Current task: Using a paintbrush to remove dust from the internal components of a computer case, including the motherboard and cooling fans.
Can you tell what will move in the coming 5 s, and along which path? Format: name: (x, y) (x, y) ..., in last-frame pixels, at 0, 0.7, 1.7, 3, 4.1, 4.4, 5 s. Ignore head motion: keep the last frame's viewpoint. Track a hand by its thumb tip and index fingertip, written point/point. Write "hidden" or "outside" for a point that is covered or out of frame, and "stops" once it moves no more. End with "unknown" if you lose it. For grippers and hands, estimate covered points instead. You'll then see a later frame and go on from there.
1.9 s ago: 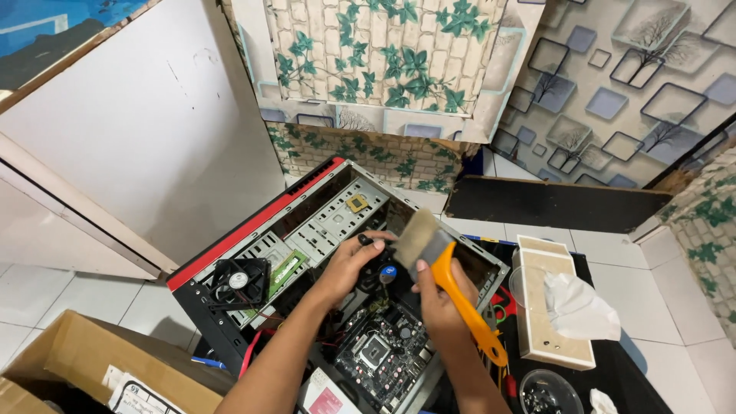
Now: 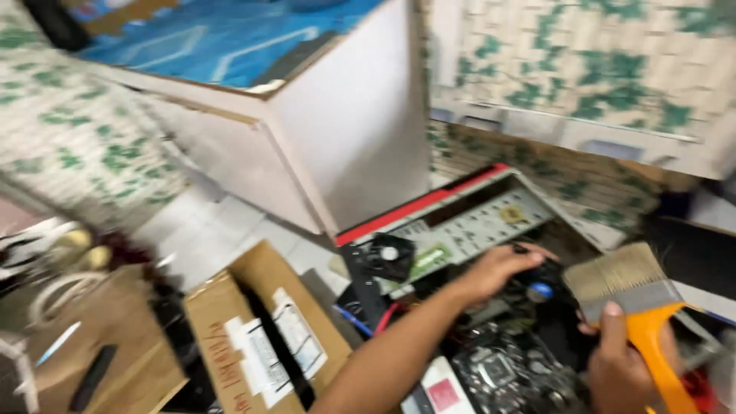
orange-handled paintbrush: (646, 334) (523, 292) (493, 294) (493, 297) (509, 307) (511, 301) (509, 298)
CPU cooler fan with heatsink and blue label: (541, 283) (450, 273) (434, 278) stops
left hand: (537, 261)/(551, 260) (452, 249)/(467, 247) (435, 256)/(447, 250) (433, 253)/(447, 251) (430, 259)/(449, 251) (434, 257)/(450, 253) (427, 267)/(449, 251)
right hand: (603, 315)/(613, 307) (501, 278)/(500, 278) (471, 287)/(471, 275) (472, 288)/(474, 281) (482, 292)/(482, 294) (482, 287)/(484, 276) (482, 286)/(487, 273)

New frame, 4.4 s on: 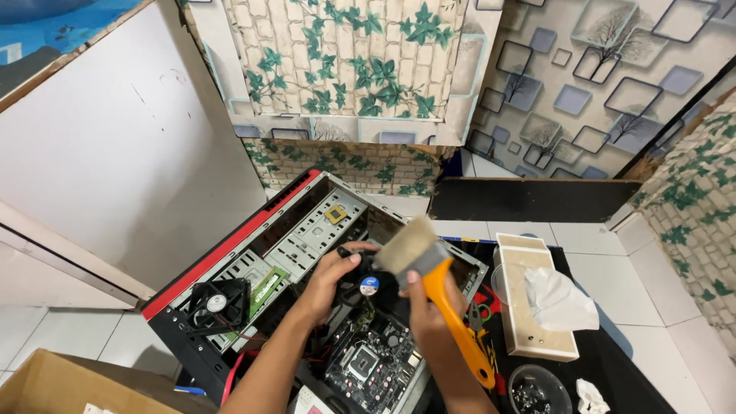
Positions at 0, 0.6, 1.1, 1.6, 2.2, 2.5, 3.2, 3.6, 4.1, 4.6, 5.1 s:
orange-handled paintbrush: (437, 290) (436, 288) (440, 290) (425, 287) (434, 290) (419, 286) (432, 288) (427, 284) (433, 291) (426, 291) (420, 287)
right hand: (409, 280)/(412, 269) (409, 280)/(414, 267) (410, 280)/(410, 276) (401, 279)/(405, 271) (406, 282)/(405, 271) (394, 282)/(394, 269) (404, 280)/(405, 269) (401, 280)/(401, 270) (406, 283)/(406, 277) (400, 285)/(400, 277) (393, 284)/(393, 279)

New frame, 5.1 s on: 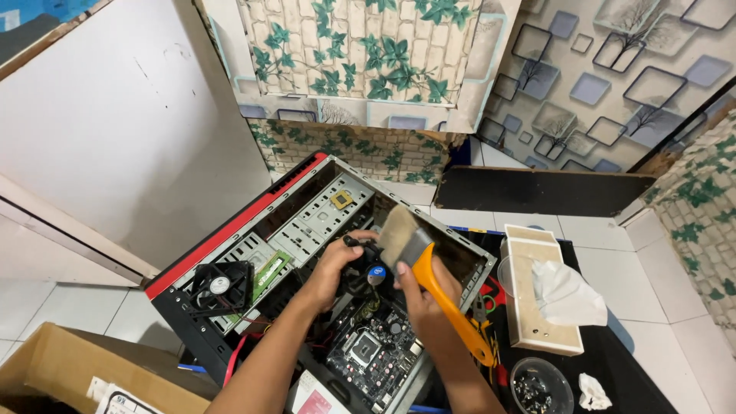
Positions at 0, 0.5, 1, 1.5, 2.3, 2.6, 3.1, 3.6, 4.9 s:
orange-handled paintbrush: (427, 276) (435, 279) (429, 277) (431, 280) (439, 281) (445, 277) (453, 281) (452, 268) (446, 256)
CPU cooler fan with heatsink and blue label: (373, 266) (370, 264) (371, 265) (370, 266) (370, 265) (370, 264) (368, 260) (357, 242) (378, 266)
left hand: (362, 248)/(382, 243) (363, 245)/(381, 237) (366, 247)/(381, 239) (366, 249)/(381, 239) (365, 245)/(380, 239) (359, 254)/(379, 238) (362, 247)/(377, 235) (337, 232)/(356, 210) (378, 251)/(379, 242)
right hand: (399, 272)/(399, 267) (408, 274)/(409, 263) (403, 273)/(403, 271) (405, 277)/(405, 274) (411, 272)/(413, 263) (417, 267)/(419, 265) (428, 265)/(428, 262) (433, 263)/(413, 258) (446, 246)/(421, 230)

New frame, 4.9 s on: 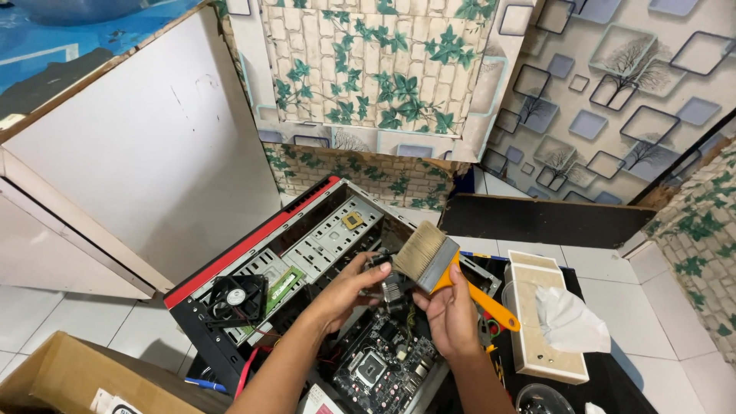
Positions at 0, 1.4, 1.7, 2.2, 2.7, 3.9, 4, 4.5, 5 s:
orange-handled paintbrush: (453, 276) (471, 296) (475, 304) (442, 295) (462, 303) (463, 310) (457, 307) (464, 315) (453, 316)
CPU cooler fan with heatsink and blue label: (389, 283) (371, 263) (381, 264) stops
left hand: (390, 268)/(390, 261) (355, 241)/(367, 248) (376, 251)/(355, 250) (384, 255)/(365, 257) (373, 249)/(356, 257) (395, 263)/(371, 258) (396, 263)/(372, 257) (390, 259)/(368, 258) (385, 255)/(365, 259)
right hand: (453, 266)/(430, 251) (457, 284)/(467, 277) (458, 291)/(466, 287) (434, 288)/(427, 283) (446, 290)/(447, 295) (435, 286)/(436, 279) (430, 285)/(432, 279) (435, 288)/(436, 284) (422, 292)/(428, 291)

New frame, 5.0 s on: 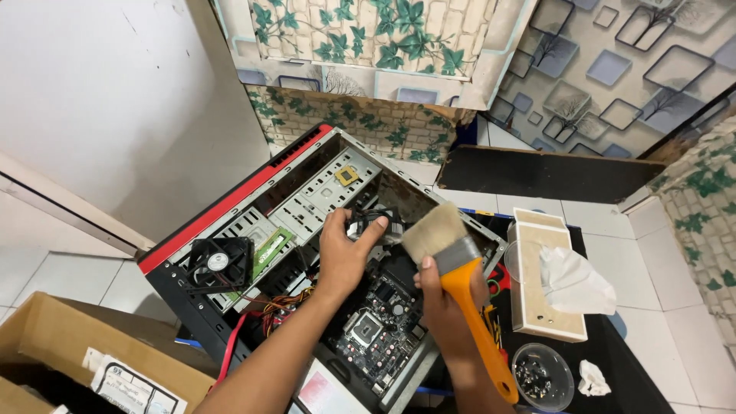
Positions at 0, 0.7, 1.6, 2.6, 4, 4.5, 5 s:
orange-handled paintbrush: (460, 289) (436, 281) (440, 283) (460, 295) (465, 289) (444, 279) (460, 290)
left hand: (383, 218)/(361, 222) (384, 218)/(350, 209) (380, 218)/(366, 231) (388, 224)/(354, 211) (391, 228)/(356, 209) (384, 222)/(349, 206) (379, 216)/(366, 214)
right hand: (426, 262)/(432, 260) (410, 262)/(429, 264) (417, 263)/(421, 258) (431, 259)/(442, 255) (434, 261)/(448, 258) (416, 261)/(426, 254) (430, 270)/(427, 265)

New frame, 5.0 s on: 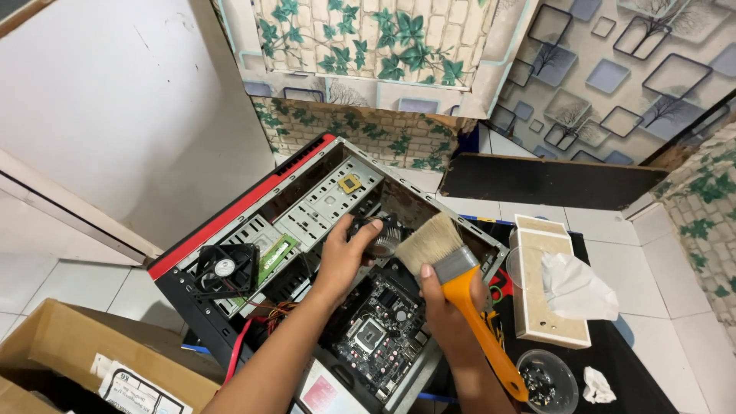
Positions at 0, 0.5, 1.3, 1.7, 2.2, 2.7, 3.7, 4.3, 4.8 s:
orange-handled paintbrush: (460, 294) (456, 290) (462, 292) (446, 285) (465, 294) (463, 293) (448, 294) (455, 293) (448, 294)
left hand: (380, 222)/(368, 221) (396, 236)/(374, 233) (388, 233)/(362, 227) (386, 230)/(362, 228) (386, 230)/(362, 231) (396, 238)/(369, 234) (381, 223)/(365, 233) (395, 237)/(367, 237) (389, 230)/(366, 229)
right hand: (431, 275)/(427, 270) (429, 275)/(427, 267) (431, 270)/(438, 265) (417, 272)/(426, 269) (433, 267)/(442, 266) (430, 266)/(439, 263) (416, 277)/(427, 273) (421, 268)/(435, 263) (417, 273)/(432, 275)

